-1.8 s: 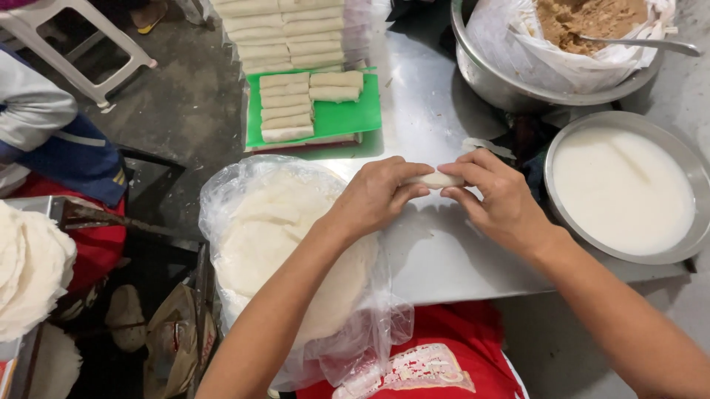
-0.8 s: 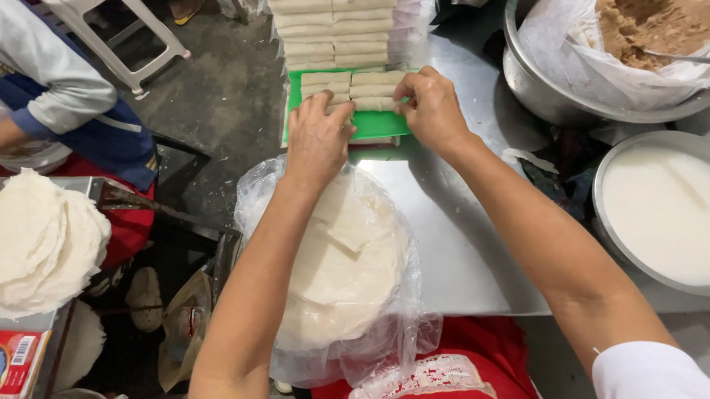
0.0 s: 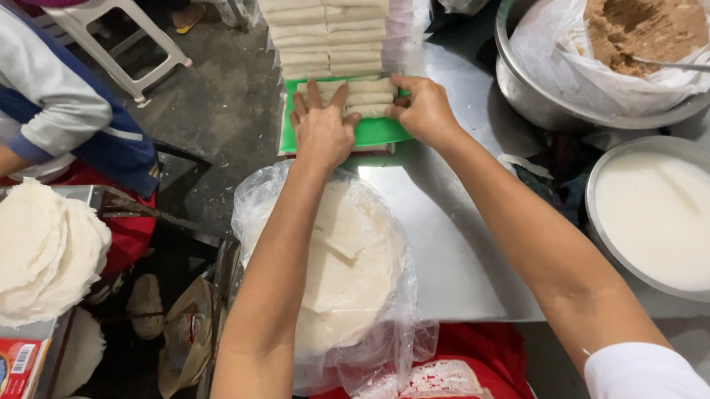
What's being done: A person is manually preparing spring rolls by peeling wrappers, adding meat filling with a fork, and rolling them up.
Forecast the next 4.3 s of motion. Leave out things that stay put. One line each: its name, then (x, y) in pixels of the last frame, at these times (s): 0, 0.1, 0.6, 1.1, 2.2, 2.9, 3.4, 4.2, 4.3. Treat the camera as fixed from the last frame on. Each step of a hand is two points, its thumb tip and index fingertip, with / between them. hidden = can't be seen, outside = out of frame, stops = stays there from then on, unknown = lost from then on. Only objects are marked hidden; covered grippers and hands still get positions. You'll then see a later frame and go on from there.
single spring roll wrapper: (344, 231) (344, 231) (344, 231) (344, 231) (344, 231) (344, 231) (344, 231) (323, 244) (319, 244)
left hand: (354, 114)/(349, 88) (355, 112)/(350, 88) (360, 112)/(360, 93) (360, 111)/(360, 95) (361, 110)/(367, 87) (360, 111)/(362, 84) (361, 110)/(361, 85) (331, 312)/(323, 281) (317, 293)/(312, 282)
right hand: (386, 110)/(392, 75) (387, 105)/(392, 71) (388, 84)/(390, 79) (393, 82)/(393, 83) (393, 98)/(393, 89) (390, 92)/(392, 82) (390, 98)/(385, 80) (344, 253)/(339, 253) (348, 249)/(341, 248)

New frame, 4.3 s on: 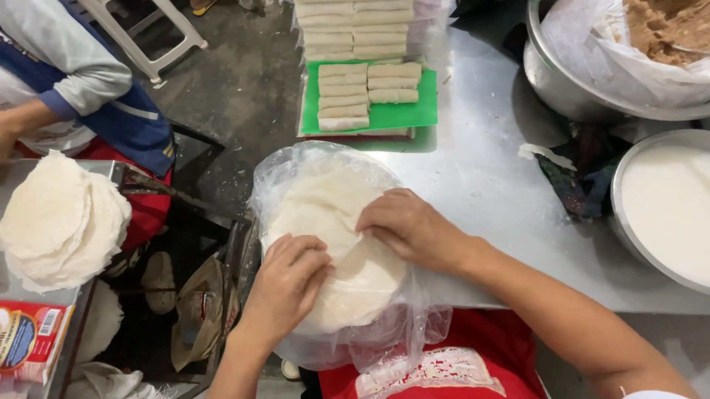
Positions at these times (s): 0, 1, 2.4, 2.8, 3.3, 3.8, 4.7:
single spring roll wrapper: (339, 224) (490, 242) (493, 236) (491, 251) (484, 237) (471, 238) (476, 242)
left hand: (334, 272)/(329, 262) (413, 191)/(429, 184) (515, 268)/(491, 238) (460, 224)/(462, 214) (452, 218)/(466, 203) (467, 286)/(480, 290) (436, 315)/(447, 283)
right hand: (366, 231)/(359, 229) (598, 260)/(588, 246) (624, 249)/(651, 214) (617, 256)/(636, 225) (621, 253)/(641, 219) (453, 225)/(474, 175) (493, 221)/(500, 188)

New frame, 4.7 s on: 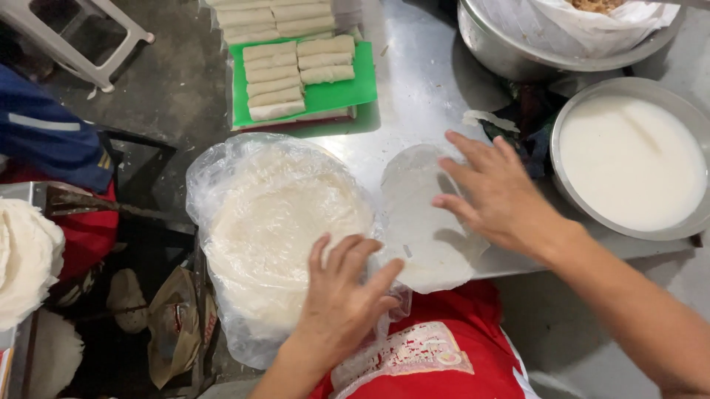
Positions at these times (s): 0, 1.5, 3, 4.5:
metal fork: hidden outside (491, 237) (482, 223)
left hand: (397, 299)/(400, 267) (427, 288)/(425, 292) (433, 283)/(424, 282) (433, 283)/(424, 281)
right hand: (443, 195)/(447, 160) outside (541, 242)/(502, 229) (532, 242)/(496, 222)

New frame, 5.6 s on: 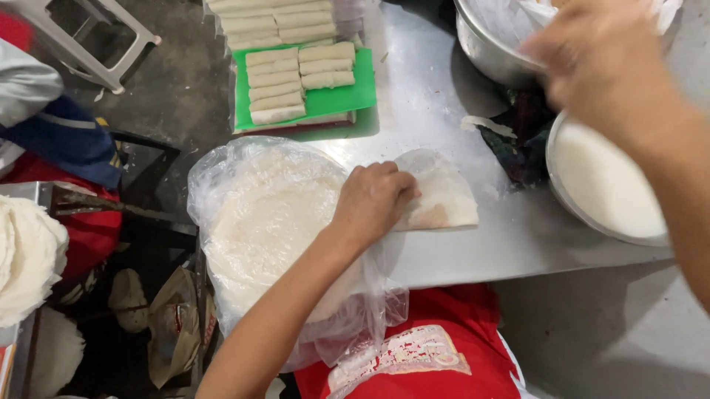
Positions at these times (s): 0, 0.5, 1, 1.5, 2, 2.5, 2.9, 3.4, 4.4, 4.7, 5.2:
single spring roll wrapper: (435, 197) (423, 195) (425, 197) (426, 198) (427, 198) (428, 192) (432, 184) (418, 178) (419, 179) (420, 187) (423, 184)
left hand: (409, 190)/(413, 185) (425, 238)/(423, 229) (423, 230)/(421, 228) (421, 221)/(414, 222) (420, 213)/(412, 214) (420, 204)/(419, 202) (420, 202)/(437, 190) (408, 208)/(425, 203) (410, 208)/(418, 204) (412, 191)/(411, 191) (414, 190)/(410, 193)
right hand: (529, 86)/(517, 86) (436, 237)/(441, 239) (435, 222)/(436, 223) (438, 215)/(439, 216) (433, 218)/(429, 211) (433, 199)/(436, 202) (468, 201)/(458, 191) (441, 198)/(423, 197) (433, 207)/(427, 205) (431, 198)/(430, 197) (433, 195)/(434, 191)

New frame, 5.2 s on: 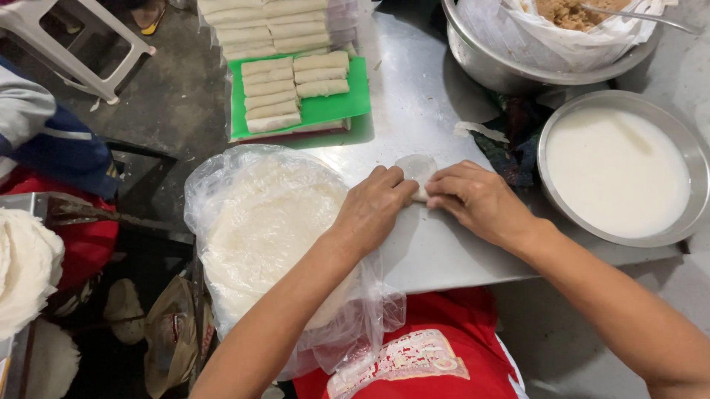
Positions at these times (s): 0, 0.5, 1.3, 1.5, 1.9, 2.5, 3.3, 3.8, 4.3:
single spring roll wrapper: (419, 188) (417, 183) (422, 173) (419, 169) (418, 163) (423, 152) (347, 100) (325, 97) (316, 102)
left hand: (410, 195)/(406, 198) (406, 175)/(402, 185) (399, 173)/(401, 173) (395, 170)/(399, 170) (398, 168)/(401, 160) (411, 151)/(415, 138) (307, 107)/(310, 94) (303, 106)/(300, 102) (271, 142)/(264, 122)
right hand: (429, 200)/(430, 196) (430, 189)/(428, 185) (435, 169)/(430, 169) (433, 174)/(429, 168) (435, 168)/(427, 161) (426, 168)/(421, 141) (369, 109)/(366, 90) (353, 97)/(341, 91) (364, 125)/(351, 113)

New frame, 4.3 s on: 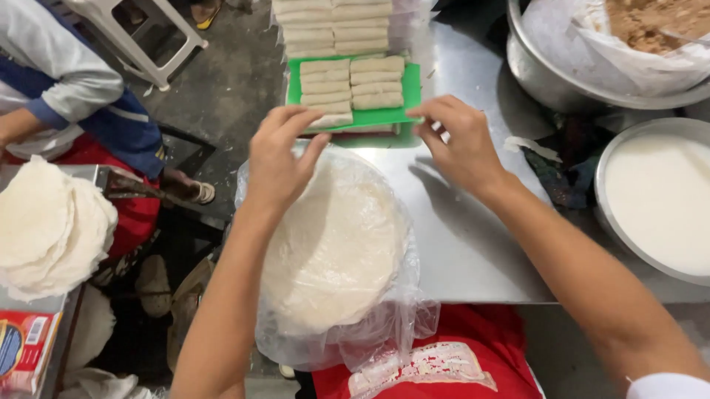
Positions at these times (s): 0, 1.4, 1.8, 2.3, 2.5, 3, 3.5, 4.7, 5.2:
clear plastic wrapper bag: (335, 249) (323, 237) (322, 236) (306, 233) (298, 235) (304, 274) (320, 292) (331, 294) (331, 294)
small bunch of round wrappers: hidden (336, 262) (336, 262) (316, 264) (308, 254) (341, 216) (321, 223) (338, 210) (361, 203)
left hand: (326, 137)/(323, 118) (341, 219)/(318, 191) (297, 225)/(288, 225) (229, 241)/(237, 251) (217, 247)/(232, 239) (256, 251)/(241, 212) (417, 378)/(426, 366) (298, 219)/(268, 197) (335, 193)/(312, 180)
right hand: (417, 130)/(407, 116) (394, 228)/(363, 220) (384, 252)/(367, 247) (353, 265)/(349, 257) (352, 234)/(348, 234) (422, 194)/(412, 202) (366, 271)/(352, 229) (376, 252)/(372, 243) (375, 257)/(385, 184)

